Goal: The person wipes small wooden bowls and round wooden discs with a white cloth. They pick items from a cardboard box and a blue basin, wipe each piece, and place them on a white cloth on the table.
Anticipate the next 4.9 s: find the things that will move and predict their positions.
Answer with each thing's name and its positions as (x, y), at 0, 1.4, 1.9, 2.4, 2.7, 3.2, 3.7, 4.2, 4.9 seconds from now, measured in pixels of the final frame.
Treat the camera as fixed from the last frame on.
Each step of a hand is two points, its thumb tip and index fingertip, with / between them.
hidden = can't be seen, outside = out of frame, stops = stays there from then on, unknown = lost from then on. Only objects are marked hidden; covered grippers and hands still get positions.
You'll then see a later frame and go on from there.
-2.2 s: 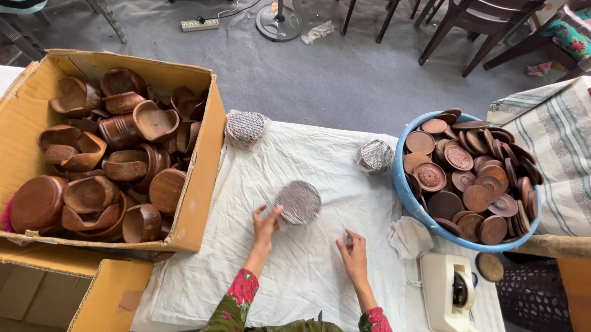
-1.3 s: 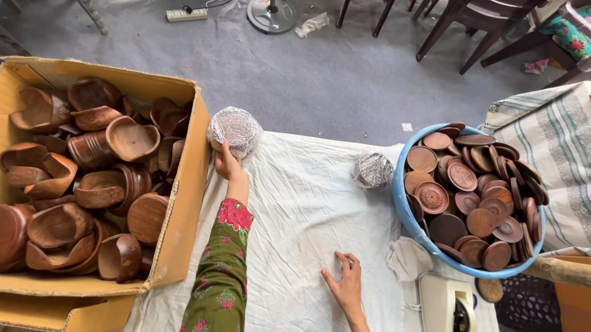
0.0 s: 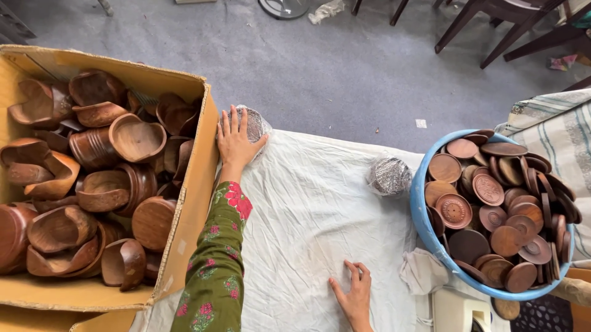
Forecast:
white wiping cloth: (423, 272) (423, 272) (401, 275) (335, 310) (322, 308) (320, 284) (342, 291) (341, 292) (320, 297)
left hand: (267, 136)/(242, 108) (296, 319)/(280, 287) (297, 321)/(286, 291) (320, 297)/(328, 293) (325, 303)/(323, 295) (328, 299)/(324, 284) (307, 325)/(308, 310) (141, 275)/(129, 261) (170, 162)/(161, 152)
right hand: (331, 280)/(348, 262) (390, 289)/(408, 275) (394, 295)/(406, 280) (348, 315)/(343, 292) (333, 306)/(326, 298) (356, 304)/(335, 292) (359, 293)/(346, 283) (356, 295)/(346, 283) (336, 294)/(328, 285)

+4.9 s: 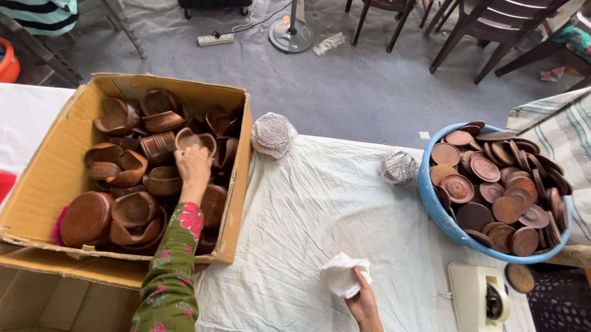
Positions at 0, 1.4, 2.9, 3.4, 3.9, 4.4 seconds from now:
white wiping cloth: (344, 275) (378, 265) (354, 263) (378, 248) (360, 260) (391, 260)
small notched wooden bowl: (195, 142) (361, 274) (346, 266) (362, 271) (351, 268) (364, 265)
left hand: (212, 159)/(205, 151) (359, 264)/(361, 263) (342, 251)/(351, 249) (356, 257)/(364, 258) (344, 249)/(353, 249) (346, 242)/(356, 243)
right hand: (358, 269)/(350, 265) (373, 265)/(372, 247) (352, 273)/(352, 251) (381, 244)/(372, 241) (357, 260)/(358, 240) (395, 254)/(386, 244)

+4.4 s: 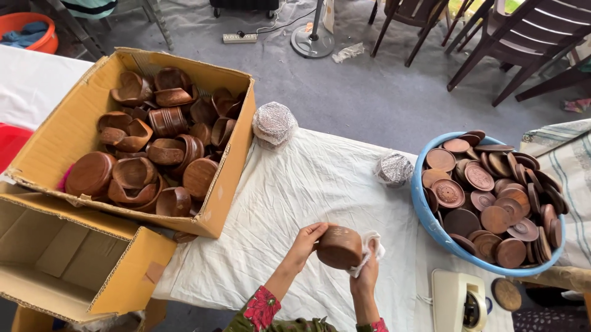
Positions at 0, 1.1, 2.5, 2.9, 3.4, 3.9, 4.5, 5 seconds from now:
white wiping cloth: (369, 251) (353, 251) (314, 254) (346, 251) (350, 263) (365, 247) (361, 236) (351, 242)
small notched wooden bowl: (339, 247) (335, 239) (321, 217) (326, 229) (348, 241) (345, 248) (337, 238) (338, 256)
left hand: (326, 226)/(336, 228) (337, 244)/(323, 223) (301, 213)/(325, 216) (341, 253)/(318, 210) (354, 263)/(333, 215) (350, 266)/(329, 226) (345, 258)/(321, 213) (343, 259)/(335, 228)
right hand: (374, 246)/(367, 236) (348, 246)/(342, 240) (309, 264)/(312, 239) (366, 243)/(345, 230) (365, 247)/(352, 238) (355, 248)/(352, 242) (383, 244)/(370, 237) (365, 242)/(353, 238)

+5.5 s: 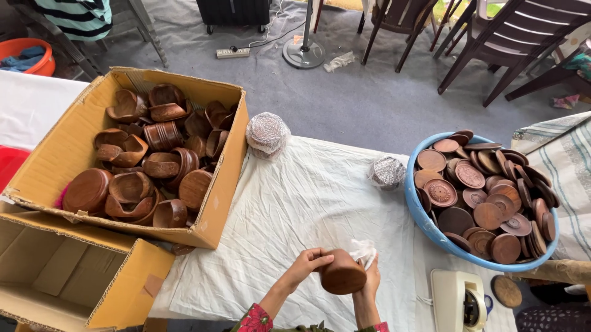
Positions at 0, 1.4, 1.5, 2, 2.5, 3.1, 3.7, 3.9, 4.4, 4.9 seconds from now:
white wiping cloth: (364, 252) (351, 253) (350, 238) (354, 241) (355, 257) (334, 258) (323, 278) (329, 274) (355, 250) (326, 257)
small notched wooden bowl: (343, 272) (337, 251) (332, 246) (353, 263) (338, 250) (327, 243) (324, 258) (326, 254) (322, 261) (331, 261)
left hand: (330, 256)/(333, 260) (348, 255)/(348, 252) (344, 250)/(346, 249) (345, 256)/(352, 255) (316, 243)/(329, 246) (314, 236)/(328, 233) (308, 241)/(334, 252) (313, 240)/(334, 247) (306, 240)/(329, 243) (314, 240)/(338, 245)
right hand: (378, 255)/(362, 251) (364, 253)/(359, 243) (347, 259)/(353, 243) (371, 243)/(351, 242) (364, 248)/(354, 249) (334, 253)/(331, 251) (323, 285)/(326, 268) (325, 273)/(329, 268) (369, 246)/(366, 241) (326, 273)/(321, 266)

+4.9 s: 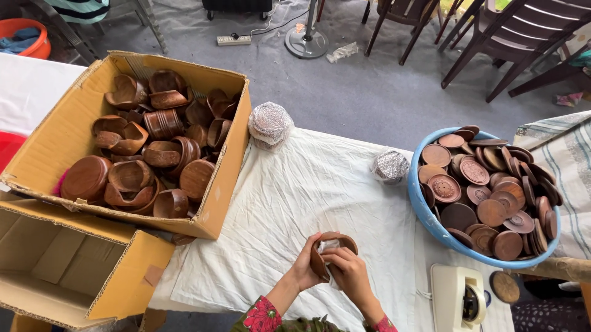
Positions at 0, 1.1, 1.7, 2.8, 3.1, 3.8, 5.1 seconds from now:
white wiping cloth: (329, 249) (323, 262) (332, 257) (350, 265) (335, 264) (333, 242) (325, 250)
small notched wooden bowl: (332, 253) (327, 240) (326, 250) (332, 248) (331, 240) (331, 223) (331, 223)
left hand: (317, 232)/(340, 237) (311, 229)/(328, 224) (314, 232)/(330, 229) (330, 250)/(326, 228) (323, 245)/(319, 229) (302, 241)/(304, 235) (317, 244)/(311, 236)
right hand: (328, 265)/(323, 258) (332, 260)/(326, 248) (335, 259)/(330, 246) (353, 251)/(347, 252) (336, 248)/(331, 245) (337, 243)/(335, 231) (323, 264)/(331, 239)

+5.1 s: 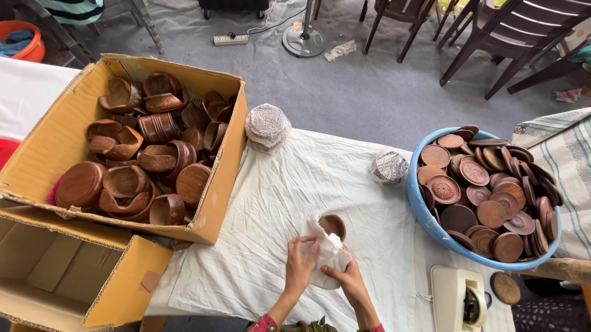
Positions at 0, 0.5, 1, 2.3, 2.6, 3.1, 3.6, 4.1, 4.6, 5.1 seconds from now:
white wiping cloth: (324, 254) (332, 257) (338, 255) (332, 270) (304, 258) (296, 251) (329, 258) (332, 261) (335, 247) (312, 250)
carved round wooden disc: (443, 189) (443, 189) (443, 189) (443, 189) (443, 189) (443, 197) (315, 245) (317, 248) (319, 258) hidden
left hand: (315, 247)/(310, 239) (315, 241)/(317, 235) (324, 255)/(320, 235) (326, 264)/(329, 262) (297, 252)/(303, 248) (288, 245)/(294, 241) (311, 238)/(322, 238) (312, 239)/(321, 238) (319, 244)/(329, 237) (299, 236)/(330, 232)
right hand: (322, 268)/(329, 242) (339, 258)/(339, 250) (341, 260)/(340, 249) (398, 226)/(404, 217) (435, 207)/(443, 188) (445, 208)/(448, 204) (342, 255)/(357, 239) (338, 257)/(333, 254) (336, 264)/(344, 248) (311, 269)/(320, 239)

